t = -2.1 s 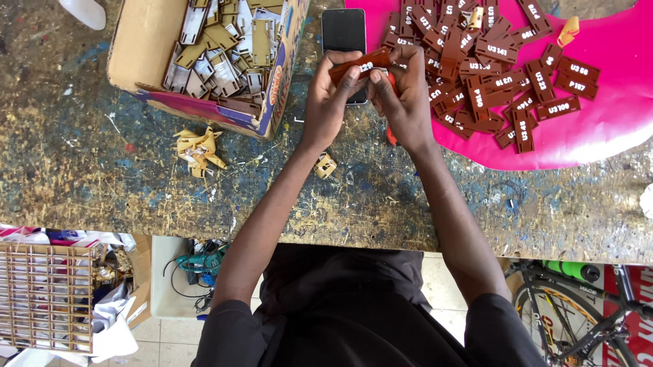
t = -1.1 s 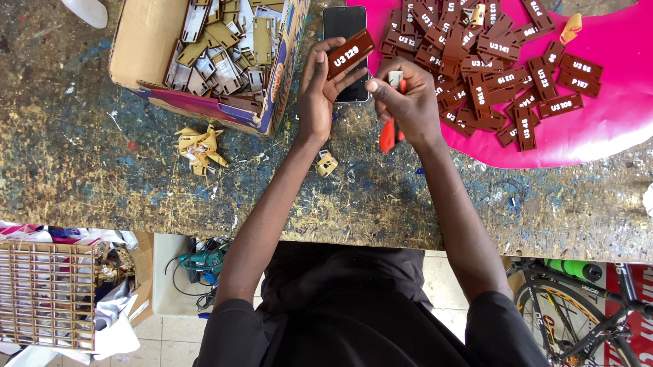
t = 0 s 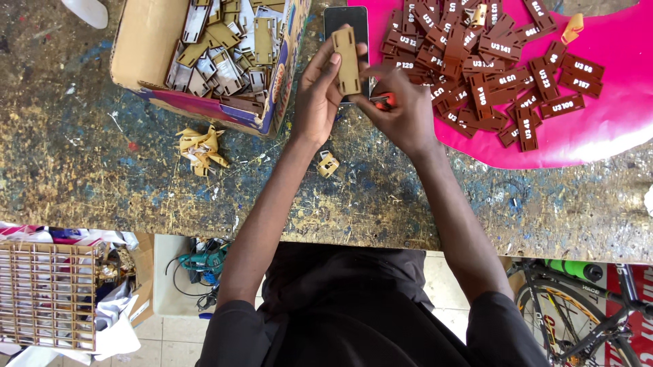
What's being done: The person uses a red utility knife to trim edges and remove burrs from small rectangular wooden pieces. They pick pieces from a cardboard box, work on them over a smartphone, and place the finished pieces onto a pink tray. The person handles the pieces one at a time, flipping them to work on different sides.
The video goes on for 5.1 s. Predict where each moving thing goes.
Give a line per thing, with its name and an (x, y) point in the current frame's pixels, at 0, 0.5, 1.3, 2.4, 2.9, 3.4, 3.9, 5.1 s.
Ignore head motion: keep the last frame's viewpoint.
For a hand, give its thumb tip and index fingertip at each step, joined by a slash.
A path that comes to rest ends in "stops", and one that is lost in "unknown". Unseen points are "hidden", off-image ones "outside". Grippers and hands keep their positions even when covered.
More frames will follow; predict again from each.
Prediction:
red utility knife: (386, 101) (398, 112) hidden hidden (403, 135) (397, 113) (391, 93) (398, 90)
brown tag marked U3 129: (347, 61) (368, 72) (333, 49) (344, 52) (346, 58) (346, 71) (351, 75) (339, 65)
left hand: (338, 62)/(341, 30) (367, 91)/(362, 56) (351, 71)/(356, 53) (360, 77)/(366, 62) (364, 79)/(368, 61) (353, 71)/(349, 49) (354, 71)/(357, 57) (337, 67)/(335, 55)
right hand: (354, 98)/(366, 75) (392, 62)/(390, 75) (371, 75)/(376, 94) (371, 77)/(373, 93) (372, 76)/(366, 83) (375, 79)/(382, 96) (368, 82)/(380, 76) (368, 92)/(372, 87)

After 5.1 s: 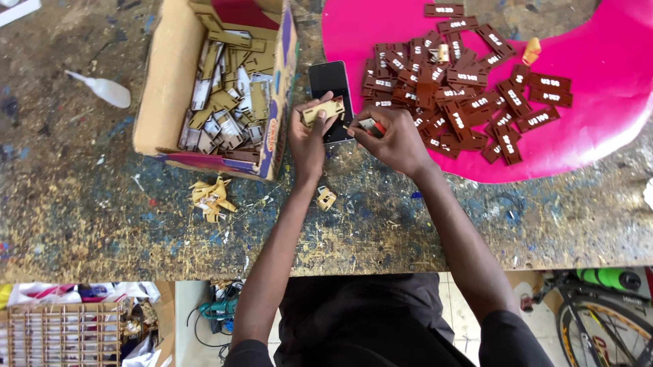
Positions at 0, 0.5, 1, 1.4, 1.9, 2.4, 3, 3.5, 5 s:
red utility knife: (375, 125) (372, 122) (382, 143) (377, 153) (377, 161) (376, 167) (391, 183) (408, 175) (398, 153)
brown tag marked U3 129: (323, 111) (335, 116) (344, 113) (345, 108) (346, 118) (340, 121) (325, 119) hidden (402, 88)
curled tan backing paper: hidden hidden hidden (333, 115) (332, 132) (326, 145) (334, 180) (347, 182) (347, 182)
left hand: (322, 113)/(319, 104) (336, 117)/(333, 107) (341, 117)/(339, 108) (336, 114)/(341, 97) (336, 118)/(347, 105) (332, 116)/(338, 97) (318, 107)/(318, 99) (403, 68)/(422, 46) (248, 120)/(248, 119)
right hand: (349, 131)/(352, 127) (357, 119)/(358, 108) (353, 122)/(354, 119) (349, 133)/(346, 130) (346, 145)/(341, 139) (338, 165)/(329, 154) (348, 190)/(356, 187) (394, 180)/(369, 177) (387, 108)/(380, 104)

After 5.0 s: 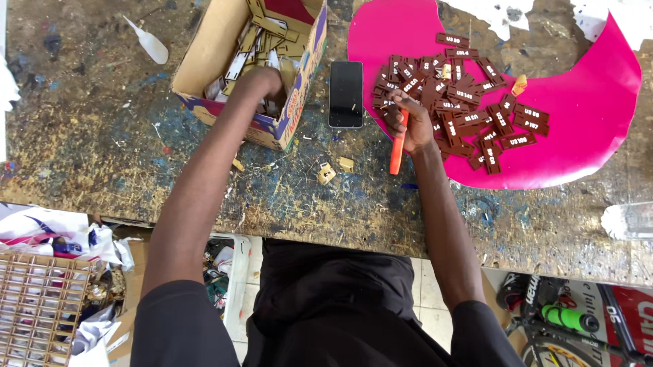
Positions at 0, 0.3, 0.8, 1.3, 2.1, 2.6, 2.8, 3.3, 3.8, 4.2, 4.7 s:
red utility knife: (398, 141) (396, 142) (397, 144) (398, 142) (355, 179) (369, 209) (375, 218) (372, 202) (371, 205) stops
white-backed brown tag marked U3 186: hidden hidden (281, 67) (247, 51) (343, 129) (342, 156) (351, 166) (358, 158) (355, 167) (352, 169) (344, 163)
left hand: (271, 91)/(270, 92) (271, 94)/(278, 84) (270, 82)/(277, 68) (247, 37)/(243, 25) (352, 138)/(349, 120) (353, 167)/(340, 144) (358, 175)/(358, 164) (348, 164)/(352, 154) (357, 177)/(357, 158) (354, 182)/(357, 160) (347, 173)/(341, 150)
right hand: (395, 99)/(390, 95) (392, 100)/(388, 98) (392, 104)/(389, 101) (390, 101)/(387, 102) (340, 132)/(335, 136) (348, 185)/(355, 174) (353, 186)/(360, 171) (349, 176)/(356, 171) (366, 167)/(364, 160) (360, 169)/(359, 163) (360, 172)/(360, 162)

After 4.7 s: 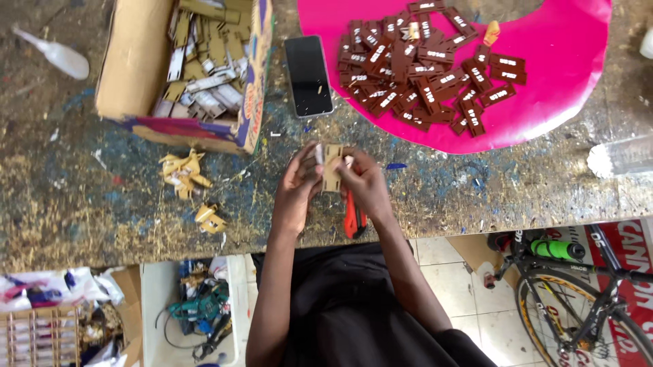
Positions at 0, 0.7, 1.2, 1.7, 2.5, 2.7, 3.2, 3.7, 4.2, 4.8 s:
red utility knife: (353, 202) (348, 203) (347, 202) (368, 200) (376, 111) (370, 121) (366, 124) (369, 90) stops
white-backed brown tag marked U3 186: (318, 158) (311, 156) (316, 158) (311, 168) (328, 87) (329, 75) (311, 61) (318, 59) (323, 61) (323, 65)
tan slotted rectangular piece: hidden hidden hidden (335, 156) (345, 167) stops
left hand: (324, 169)/(312, 143) (317, 164)/(300, 139) (320, 160)/(314, 133) (305, 166)/(306, 147) (335, 88)/(332, 74) (340, 78)/(331, 59) (326, 76)/(317, 58) (338, 74)/(335, 60) (341, 75)/(341, 65) (343, 78)/(342, 67)
right hand: (338, 165)/(335, 153) (318, 182)/(322, 163) (318, 179)/(324, 164) (346, 175)/(350, 163) (350, 84)/(349, 75) (347, 89)/(350, 82) (365, 76)/(360, 82) (353, 80)/(349, 89) stops

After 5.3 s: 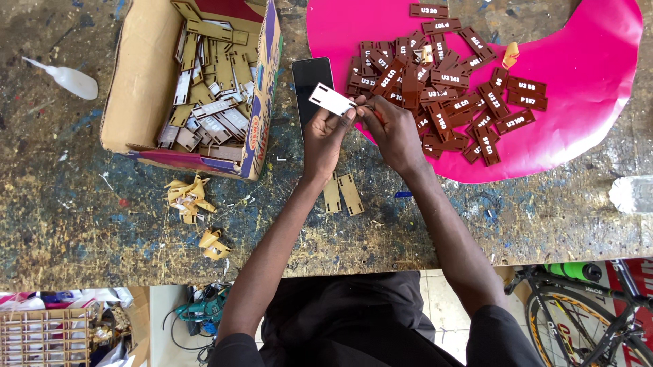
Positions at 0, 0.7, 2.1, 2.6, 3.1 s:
red utility knife: (381, 119) (372, 124) (370, 138) (368, 158) (365, 153)
white-backed brown tag marked U3 186: (333, 101) (329, 102) (346, 108) (321, 93) (333, 98)
thin white protective film: hidden hidden (341, 118) (334, 151) (330, 168)
left hand: (354, 111)/(350, 94) (336, 105)/(331, 83) (327, 95)/(354, 93) (284, 85)/(323, 76) (292, 94)/(336, 78)
right hand: (361, 109)/(364, 121) (353, 120)/(365, 118) (348, 133)/(354, 141) (342, 166)/(348, 166) (362, 120)/(348, 119)

